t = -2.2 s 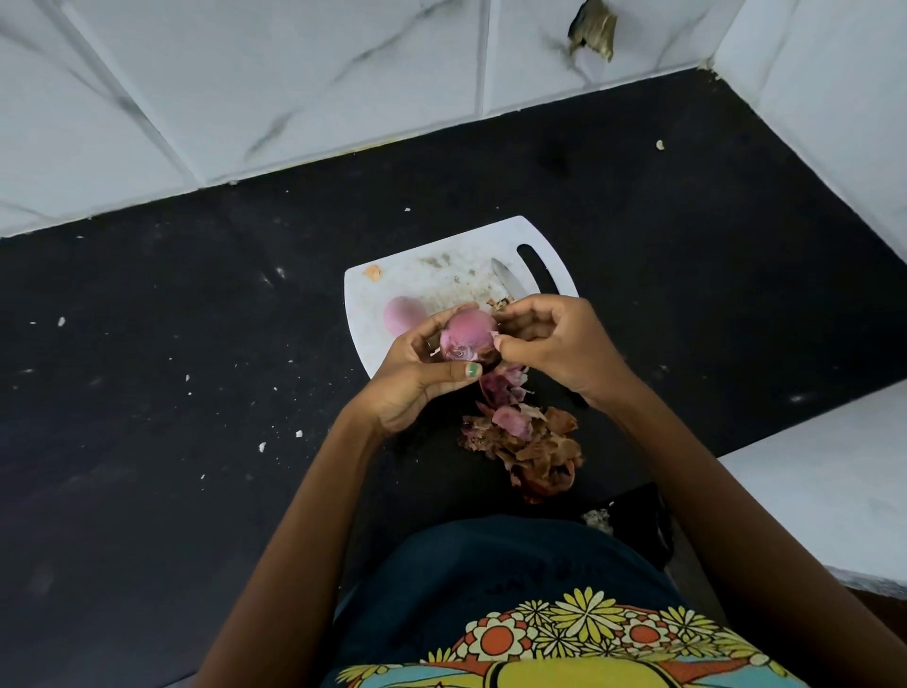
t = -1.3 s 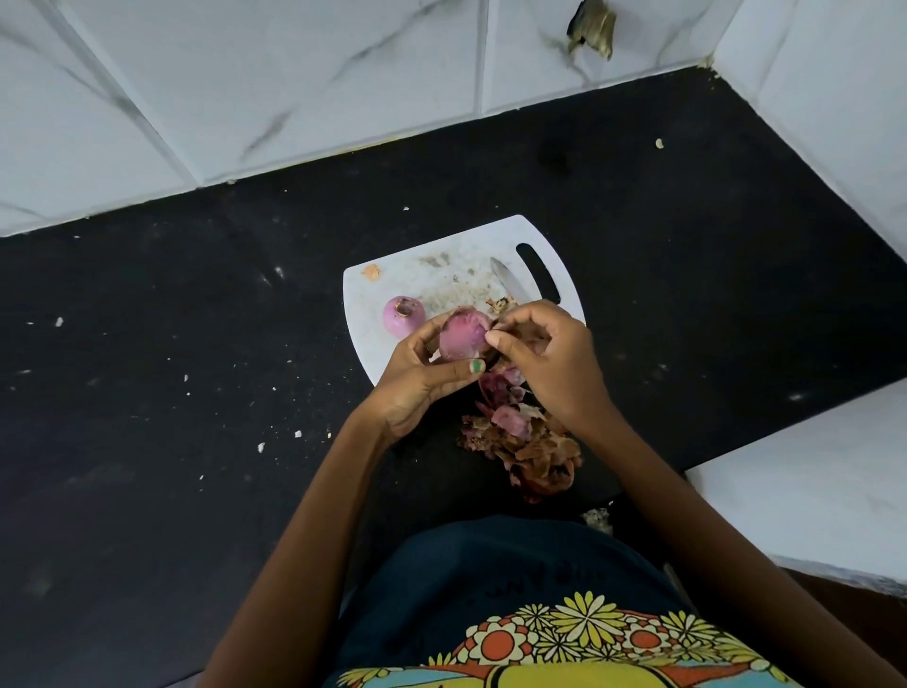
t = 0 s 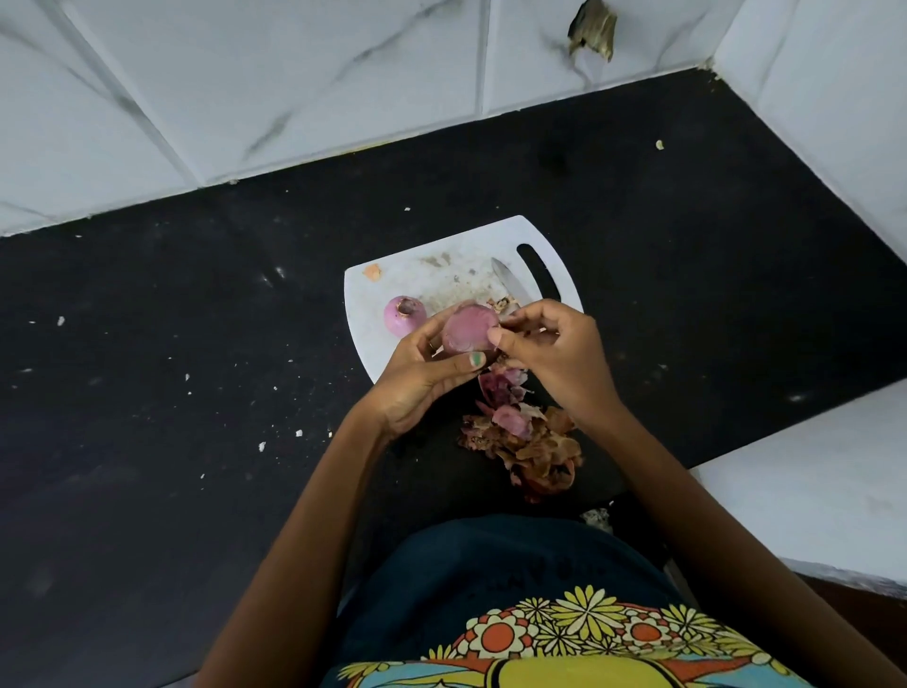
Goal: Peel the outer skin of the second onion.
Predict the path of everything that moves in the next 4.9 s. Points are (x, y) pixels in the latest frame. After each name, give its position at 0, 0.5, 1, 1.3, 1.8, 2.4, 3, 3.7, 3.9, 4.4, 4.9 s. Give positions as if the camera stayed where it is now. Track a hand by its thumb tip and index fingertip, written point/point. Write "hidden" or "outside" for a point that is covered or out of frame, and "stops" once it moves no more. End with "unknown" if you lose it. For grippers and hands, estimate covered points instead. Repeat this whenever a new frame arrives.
red onion: (471, 331) (472, 328) (472, 339) (469, 335) (477, 351) (476, 358) (474, 363) (477, 361) (478, 367) (479, 360) (469, 351)
left hand: (482, 365)/(477, 314) (481, 367)/(474, 317) (483, 377)/(482, 321) (479, 373)/(475, 319) (490, 395)/(492, 323) (485, 405)/(496, 334) (484, 407)/(494, 339) (489, 406)/(497, 337) (489, 409)/(499, 340) (487, 403)/(494, 333) (483, 394)/(484, 323)
right hand: (490, 328)/(499, 324) (526, 346)/(509, 337) (492, 348)/(491, 330) (507, 334)/(502, 325) (486, 359)/(488, 326) (492, 362)/(494, 345) (489, 367)/(486, 342) (493, 369)/(498, 347) (499, 365)/(501, 349) (520, 332)/(514, 333) (520, 331)/(510, 324)

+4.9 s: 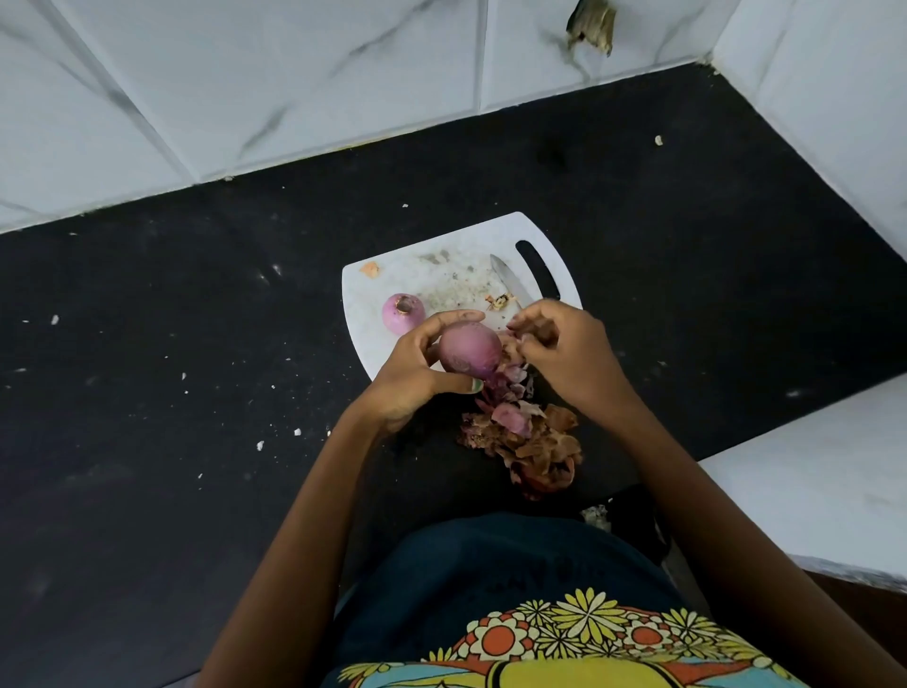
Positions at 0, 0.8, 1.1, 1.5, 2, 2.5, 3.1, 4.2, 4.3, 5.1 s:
left hand: (483, 393)/(484, 321) (483, 388)/(484, 316) (487, 392)/(489, 317) (486, 380)/(480, 310) (492, 368)/(476, 306) (481, 381)/(477, 308) (482, 394)/(487, 322) (479, 390)/(482, 320) (480, 389)/(481, 319) (464, 391)/(486, 320)
right hand: (520, 329)/(509, 321) (478, 352)/(487, 320) (483, 354)/(488, 325) (478, 339)/(493, 318) (493, 320)/(499, 320) (528, 344)/(515, 336) (504, 335)/(495, 324) (472, 347)/(488, 329) (481, 341)/(493, 333) (476, 348)/(485, 325)

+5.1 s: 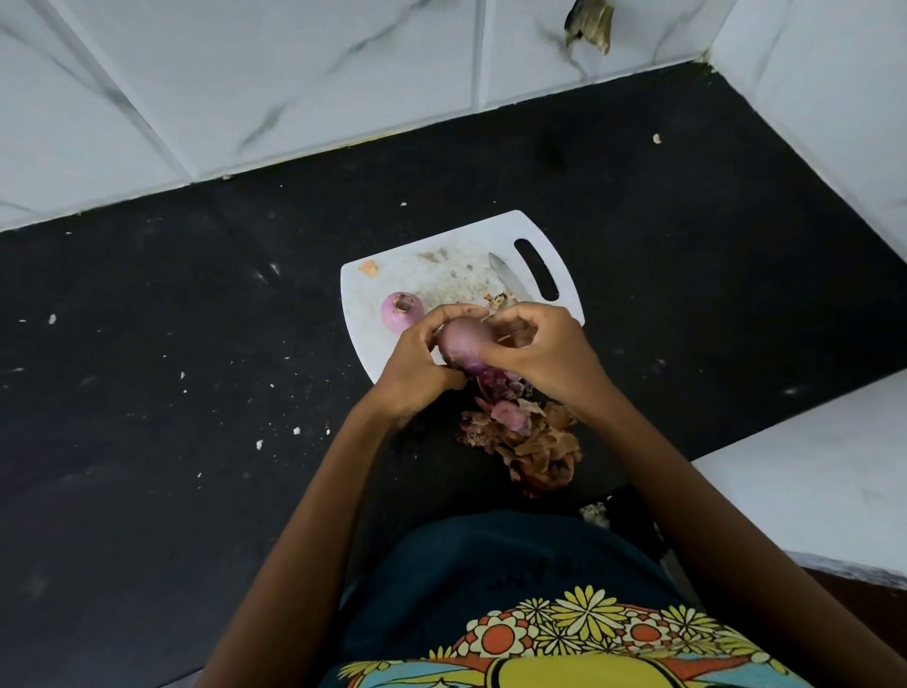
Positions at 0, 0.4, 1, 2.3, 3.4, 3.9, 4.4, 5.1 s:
left hand: (463, 389)/(484, 317) (482, 391)/(475, 319) (479, 383)/(468, 318) (474, 347)/(460, 323) (479, 347)/(469, 321) stops
right hand: (475, 346)/(483, 323) (498, 329)/(495, 321) (499, 323)/(494, 319) (512, 334)/(500, 317) (512, 349)/(513, 345) (475, 336)/(482, 325) (480, 343)/(484, 328) (483, 338)/(487, 328)

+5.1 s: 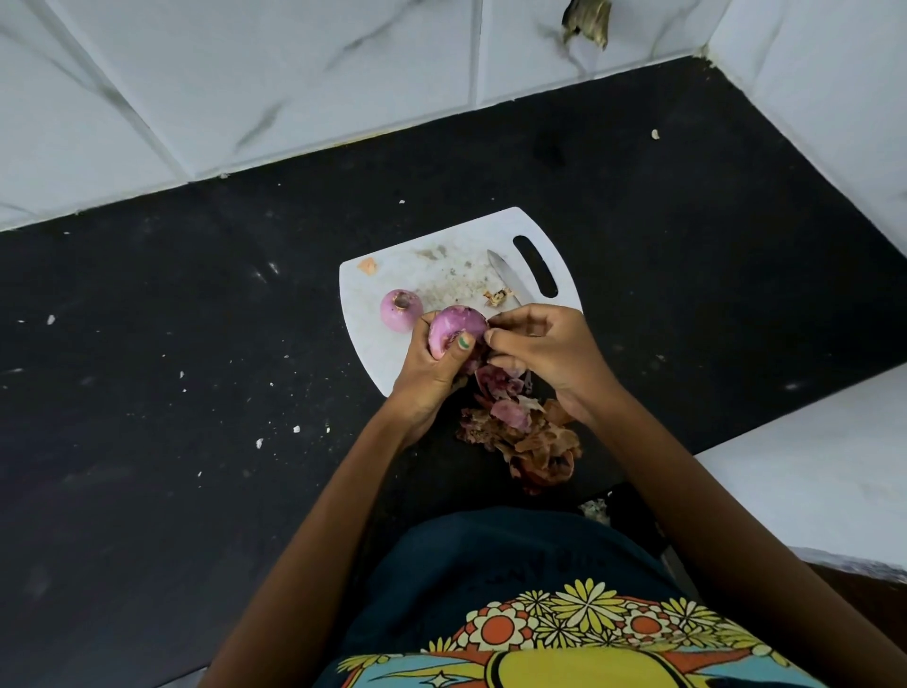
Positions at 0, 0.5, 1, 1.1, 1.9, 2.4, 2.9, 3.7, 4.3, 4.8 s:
red onion: (458, 333) (465, 330) (473, 327) (475, 328) (468, 329) (472, 342) (476, 346) stops
left hand: (484, 340)/(467, 317) (478, 324)/(477, 318) (475, 336)/(478, 322) (476, 338)/(479, 324) (470, 334)/(474, 317) (473, 342)/(486, 324) (488, 355)/(488, 319) (488, 367)/(486, 320) stops
right hand: (482, 335)/(487, 325) (502, 330)/(495, 325) (485, 335)/(491, 312) (485, 339)/(491, 313) (473, 348)/(489, 315) (514, 337)/(514, 325) (495, 325)/(496, 323) (513, 340)/(504, 329) (505, 353)/(505, 336) (528, 326)/(519, 325)

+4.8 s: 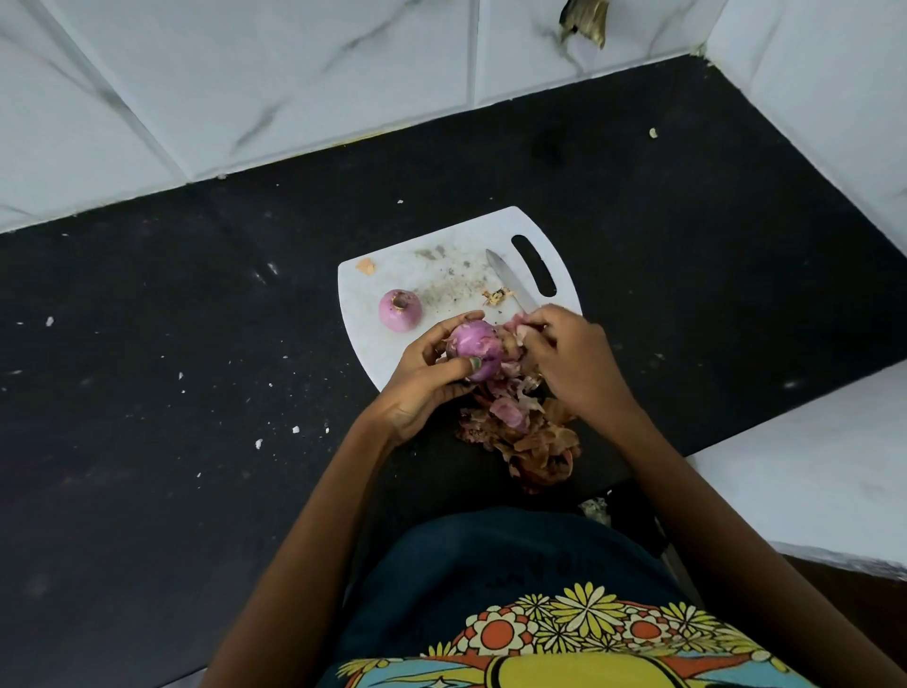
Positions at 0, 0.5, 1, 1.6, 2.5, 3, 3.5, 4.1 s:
left hand: (481, 368)/(485, 320) (486, 375)/(486, 320) (485, 373)/(487, 314) (488, 357)/(487, 314) (486, 378)/(486, 316) (482, 366)/(484, 326) (482, 388)/(489, 332) (480, 395)/(485, 318)
right hand: (527, 325)/(518, 325) (489, 351)/(494, 327) (482, 349)/(495, 330) (501, 346)/(502, 331) (484, 348)/(491, 321) (485, 335)/(490, 319) (492, 344)/(492, 331) (492, 356)/(489, 327)

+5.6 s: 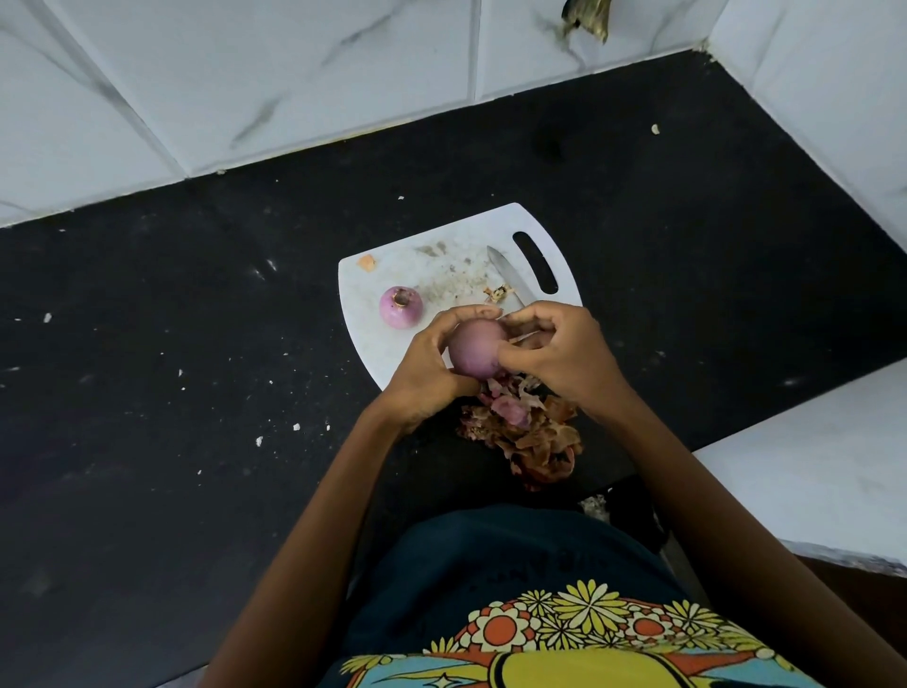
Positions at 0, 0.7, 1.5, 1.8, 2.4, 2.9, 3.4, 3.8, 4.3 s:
left hand: (482, 395)/(496, 321) (497, 392)/(490, 315) (500, 394)/(489, 318) (490, 393)/(485, 315) (492, 392)/(484, 315) (490, 387)/(486, 317) (496, 396)/(490, 319) (482, 390)/(478, 319) (482, 394)/(480, 323)
right hand: (494, 347)/(497, 322) (501, 344)/(505, 321) (515, 336)/(508, 325) (492, 339)/(495, 321) (532, 328)/(522, 321) (491, 351)/(496, 321) (500, 355)/(501, 329) (484, 347)/(492, 324) (511, 345)/(506, 336)

